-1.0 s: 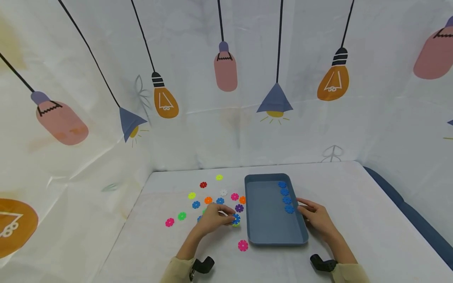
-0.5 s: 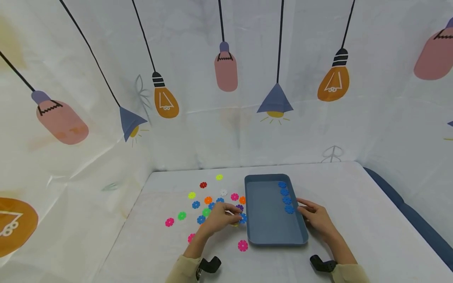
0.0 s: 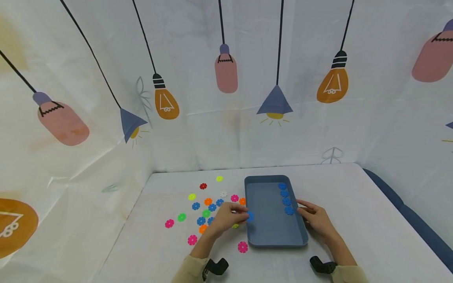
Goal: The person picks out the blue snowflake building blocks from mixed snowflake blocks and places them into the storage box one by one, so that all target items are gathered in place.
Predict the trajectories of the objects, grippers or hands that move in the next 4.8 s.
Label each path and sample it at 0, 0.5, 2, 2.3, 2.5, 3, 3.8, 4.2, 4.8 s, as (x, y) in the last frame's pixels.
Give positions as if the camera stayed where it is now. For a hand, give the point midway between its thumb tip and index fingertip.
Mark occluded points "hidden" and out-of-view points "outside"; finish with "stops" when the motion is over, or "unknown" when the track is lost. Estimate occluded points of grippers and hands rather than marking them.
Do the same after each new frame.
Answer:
blue snowflake block: (251, 217) (259, 214) (288, 210) (289, 211) (289, 211) (290, 214) (291, 217) stops
left hand: (250, 217) (259, 214) (289, 209) (290, 212) (291, 212) (291, 215) stops

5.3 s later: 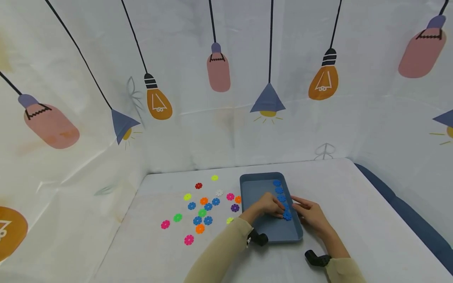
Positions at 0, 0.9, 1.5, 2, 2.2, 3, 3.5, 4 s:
left hand: (287, 215) (286, 218) (282, 211) (272, 204) (265, 203) (228, 199) (206, 206) (197, 218)

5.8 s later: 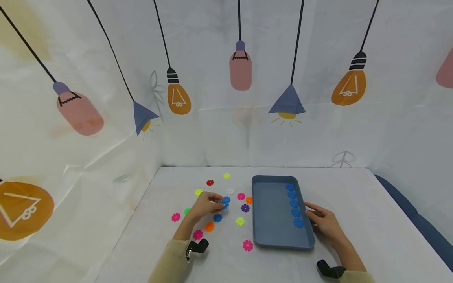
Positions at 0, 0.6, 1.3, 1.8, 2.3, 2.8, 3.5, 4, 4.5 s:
blue snowflake block: (224, 203) (239, 194) (255, 187) (268, 184) (277, 183) (281, 183) (279, 184) stops
left hand: (224, 205) (239, 195) (254, 186) (269, 184) (278, 183) (281, 183) (279, 185) stops

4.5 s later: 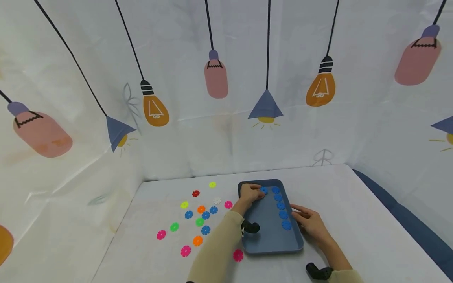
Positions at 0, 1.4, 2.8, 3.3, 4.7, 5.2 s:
left hand: (264, 192) (264, 193) (221, 195) (195, 204) (187, 219) (188, 219)

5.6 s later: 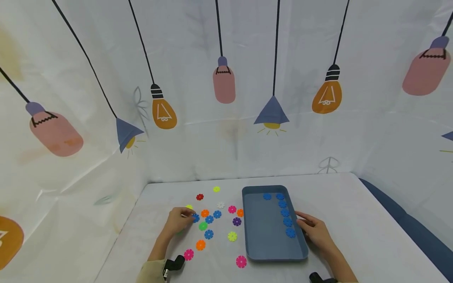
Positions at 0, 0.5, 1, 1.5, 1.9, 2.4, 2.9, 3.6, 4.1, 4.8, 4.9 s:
blue snowflake block: (195, 218) (206, 211) (219, 205) (230, 202) (238, 198) (252, 194) (260, 193) (268, 197) (270, 200) (270, 203) (269, 203)
left hand: (194, 219) (203, 213) (218, 206) (229, 202) (237, 198) (251, 194) (260, 193) (268, 195) (269, 199) (270, 204) (270, 204)

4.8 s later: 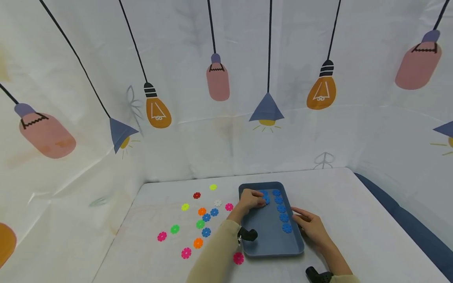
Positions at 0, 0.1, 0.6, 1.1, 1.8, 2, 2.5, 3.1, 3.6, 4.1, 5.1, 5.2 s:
left hand: (266, 200) (267, 201) (267, 203) (268, 204) (267, 204) (267, 204) (257, 195) (229, 196) (211, 210) (207, 220) stops

